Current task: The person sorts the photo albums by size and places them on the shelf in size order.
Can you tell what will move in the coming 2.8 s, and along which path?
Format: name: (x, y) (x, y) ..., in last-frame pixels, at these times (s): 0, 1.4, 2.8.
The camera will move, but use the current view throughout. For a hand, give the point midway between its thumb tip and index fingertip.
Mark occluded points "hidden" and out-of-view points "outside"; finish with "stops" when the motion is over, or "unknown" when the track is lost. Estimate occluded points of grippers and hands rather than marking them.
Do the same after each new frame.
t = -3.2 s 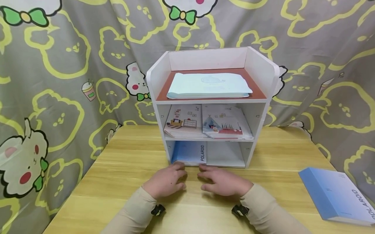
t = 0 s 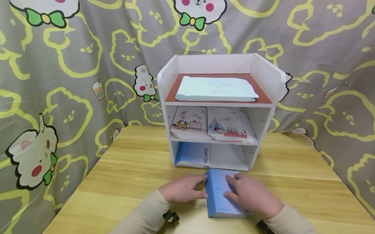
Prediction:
blue Polaroid photo album: (226, 193) (230, 182) hidden
left hand: (209, 186) (221, 179) unknown
right hand: (227, 189) (241, 190) unknown

